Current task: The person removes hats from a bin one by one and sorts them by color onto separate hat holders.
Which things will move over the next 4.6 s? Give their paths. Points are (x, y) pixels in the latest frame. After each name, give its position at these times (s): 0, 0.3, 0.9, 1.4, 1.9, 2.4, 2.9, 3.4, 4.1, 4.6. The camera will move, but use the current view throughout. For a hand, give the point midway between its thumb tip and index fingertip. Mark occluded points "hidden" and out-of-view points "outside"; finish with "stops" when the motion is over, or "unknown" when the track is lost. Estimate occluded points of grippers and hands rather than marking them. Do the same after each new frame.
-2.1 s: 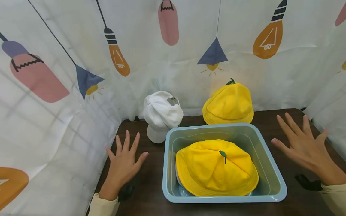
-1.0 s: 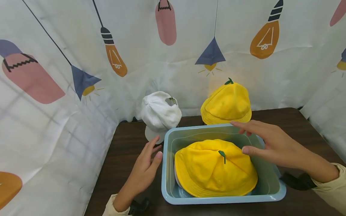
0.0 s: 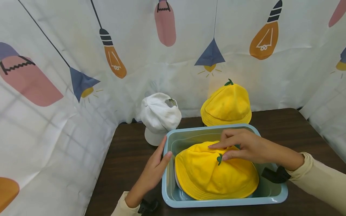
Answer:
yellow bucket hat with green sprout: (216, 170) (217, 171) (217, 168) (219, 164) (224, 156) (227, 137) (232, 118) (233, 106) (235, 90) (231, 86)
right hand: (213, 155) (215, 158) (219, 151) (225, 140) (233, 124) (239, 103) (245, 82) (251, 65) (253, 51) (247, 50)

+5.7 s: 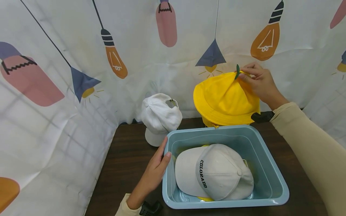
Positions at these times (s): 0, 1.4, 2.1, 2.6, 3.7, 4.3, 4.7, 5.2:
yellow bucket hat with green sprout: (227, 99) (226, 105) (227, 105) (227, 105) (228, 104) (227, 104) (227, 105) (225, 106)
left hand: (163, 145) (163, 146) (165, 144) (179, 113) (215, 93) (215, 95) (209, 94) (206, 97)
right hand: (235, 72) (232, 84) (240, 79) (253, 86) (252, 102) (250, 103) (251, 101) (248, 104)

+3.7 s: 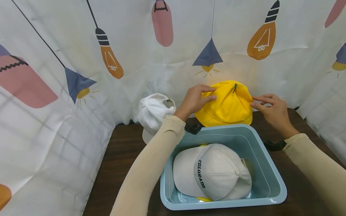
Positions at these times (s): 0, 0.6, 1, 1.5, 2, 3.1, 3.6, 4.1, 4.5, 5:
left hand: (212, 93) (212, 94) (206, 94) (203, 97) (203, 101) (192, 98) (161, 121) (155, 143) (160, 147) (160, 147)
right hand: (249, 101) (247, 102) (247, 100) (245, 103) (243, 105) (245, 106) (230, 135) (219, 156) (211, 165) (215, 172)

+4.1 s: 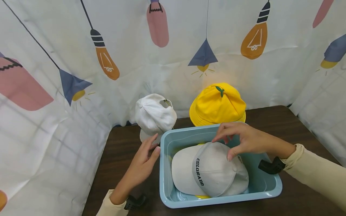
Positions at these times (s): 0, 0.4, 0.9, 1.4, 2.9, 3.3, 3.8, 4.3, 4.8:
white Colorado baseball cap: (210, 170) (210, 170) (210, 170) (210, 170) (213, 160) (217, 154) (210, 131) (181, 115) (159, 106)
right hand: (217, 154) (208, 163) (212, 169) (211, 165) (216, 140) (223, 132) (218, 112) (185, 91) (157, 83)

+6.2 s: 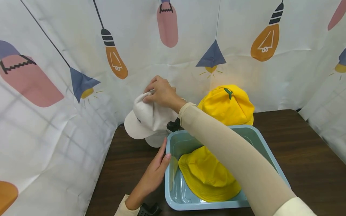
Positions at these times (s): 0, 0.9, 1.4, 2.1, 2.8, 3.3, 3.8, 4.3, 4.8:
left hand: (162, 147) (162, 147) (162, 147) (131, 121) (134, 109) (136, 109) (134, 106) (133, 106) (136, 110)
right hand: (137, 99) (136, 103) (137, 103) (157, 101) (163, 111) (164, 113) (164, 108) (159, 104) (162, 107)

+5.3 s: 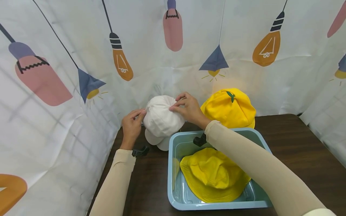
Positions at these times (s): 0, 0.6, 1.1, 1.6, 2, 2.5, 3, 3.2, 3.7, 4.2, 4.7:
plain yellow bucket hat: (215, 175) (215, 175) (215, 175) (215, 175) (215, 175) (217, 174) (217, 173) (217, 173) (217, 171) (218, 164) (223, 154)
left hand: (139, 111) (135, 110) (147, 127) (166, 146) (169, 148) stops
right hand: (166, 109) (171, 105) (196, 124) (208, 154) (211, 160) (213, 162) (212, 159) (212, 157) (212, 154) (220, 146) (232, 129)

